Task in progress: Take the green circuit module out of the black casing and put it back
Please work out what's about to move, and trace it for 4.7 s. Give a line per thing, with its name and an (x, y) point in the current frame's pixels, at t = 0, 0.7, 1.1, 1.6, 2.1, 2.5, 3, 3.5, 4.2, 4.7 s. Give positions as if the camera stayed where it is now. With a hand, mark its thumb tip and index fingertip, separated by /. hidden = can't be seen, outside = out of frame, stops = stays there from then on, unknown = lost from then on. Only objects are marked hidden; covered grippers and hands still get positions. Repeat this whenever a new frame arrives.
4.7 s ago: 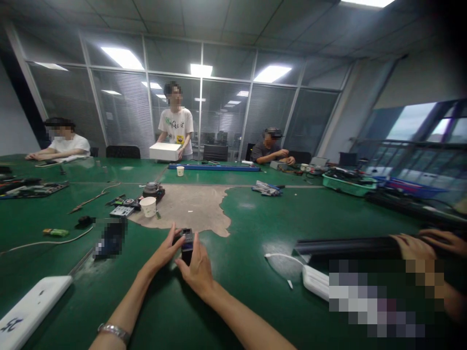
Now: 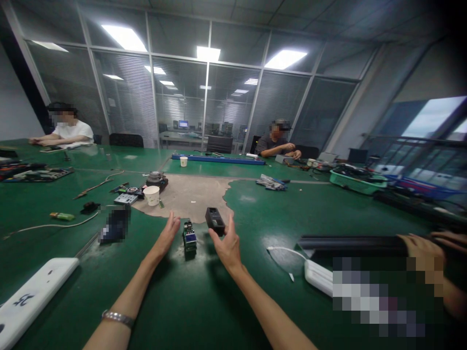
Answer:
black plastic casing: (215, 222) (220, 236) (215, 230) (191, 226) (190, 230) (188, 229) (189, 228) (189, 232) (219, 225) (221, 235)
left hand: (179, 221)/(173, 211) (192, 250)/(183, 215) (192, 240)/(179, 213) (173, 218)/(165, 211) unknown
right hand: (213, 229)/(231, 213) (216, 244)/(235, 225) (212, 238)/(230, 220) (188, 234)/(207, 215) (186, 242)/(203, 220) (185, 240)/(199, 218) (185, 236)/(199, 217) (185, 242)/(201, 220) (216, 233)/(234, 217) (219, 244)/(235, 226)

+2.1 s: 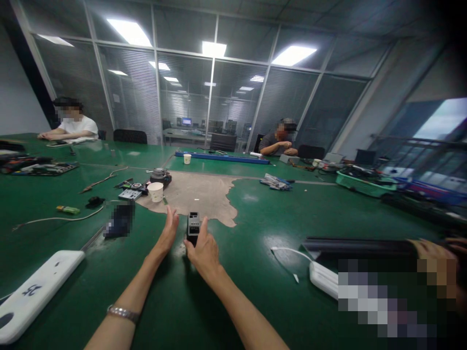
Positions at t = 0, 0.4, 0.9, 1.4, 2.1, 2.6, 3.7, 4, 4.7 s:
black plastic casing: (193, 227) (192, 227) (193, 226) (193, 229) (223, 223) (225, 233) (193, 225) (192, 232) (208, 217)
right hand: (189, 239)/(207, 218) (188, 237)/(203, 215) (189, 233)/(203, 214) (188, 240)/(205, 218) (220, 231)/(238, 216) (222, 242)/(239, 225) (190, 233)/(207, 212) (189, 243)/(205, 222) (205, 224)/(213, 212)

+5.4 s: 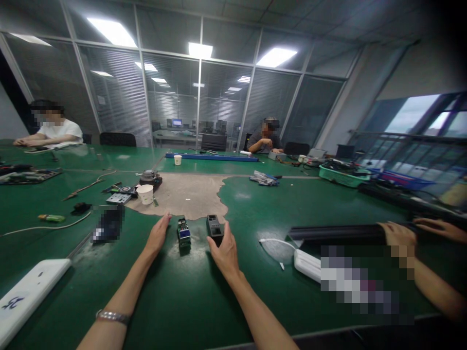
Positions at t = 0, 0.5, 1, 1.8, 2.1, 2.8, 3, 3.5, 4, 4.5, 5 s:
black plastic casing: (215, 229) (197, 221) (186, 224) (181, 230) (182, 223) (214, 229) (213, 229) (185, 224) (180, 230) (183, 220) (215, 230)
right hand: (211, 238)/(227, 222) (196, 228)/(209, 211) (182, 232)/(198, 214) (177, 241)/(185, 232) (179, 231)/(187, 225) (209, 239)/(222, 222) (212, 237)/(220, 222) (181, 229)/(187, 223) (175, 241)/(186, 225) (179, 230)/(190, 216) (212, 237)/(219, 222)

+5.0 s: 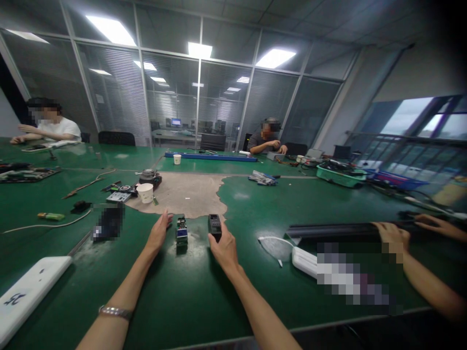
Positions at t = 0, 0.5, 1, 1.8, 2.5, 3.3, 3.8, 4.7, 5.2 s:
black plastic casing: (215, 227) (214, 228) (184, 222) (181, 231) (206, 218) (214, 227) (186, 223) (181, 230) (196, 214)
right hand: (212, 235)/(219, 220) (212, 236)/(219, 221) (181, 230)/(186, 218) (175, 244)/(190, 221) (202, 225)/(217, 209) (211, 235)/(222, 219) (183, 230)/(198, 212) (176, 243)/(193, 219) (192, 223)/(210, 206)

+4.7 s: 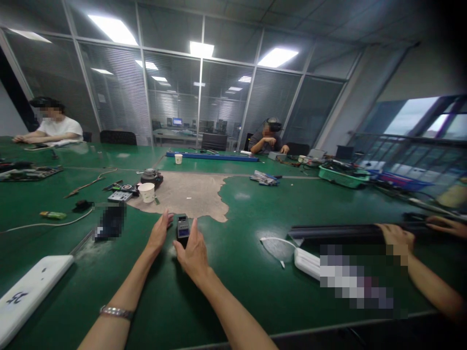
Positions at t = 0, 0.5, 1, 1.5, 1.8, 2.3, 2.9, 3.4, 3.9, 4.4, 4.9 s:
black plastic casing: (183, 229) (197, 214) (215, 227) (215, 227) (198, 222) (185, 223) (183, 229) (183, 227) (214, 219) (214, 226) (200, 220)
right hand: (178, 243)/(194, 219) (194, 223)/(212, 206) (213, 235)/(226, 219) (212, 235)/(225, 218) (195, 230)/(211, 211) (180, 232)/(198, 212) (178, 242)/(194, 218) (179, 237)/(195, 217) (211, 226)/(227, 210) (210, 235)/(228, 218) (198, 227)/(215, 208)

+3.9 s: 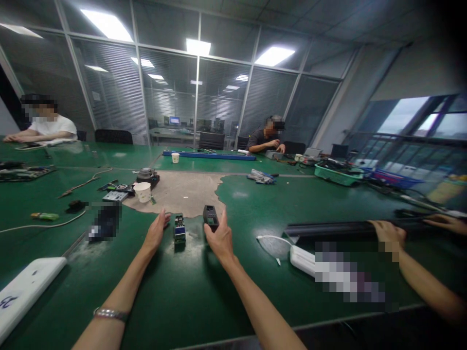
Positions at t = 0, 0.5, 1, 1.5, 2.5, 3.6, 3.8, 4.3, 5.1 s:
black plastic casing: (211, 218) (211, 225) (196, 219) (180, 220) (186, 214) (214, 225) (210, 227) (181, 220) (177, 226)
right hand: (207, 224)/(224, 208) (207, 234)/(224, 217) (194, 226)/(211, 207) (176, 228)/(194, 208) (183, 224)/(203, 204) (212, 234)/(226, 217) (209, 232)/(224, 215) (177, 227)/(196, 207) (173, 238)/(187, 216)

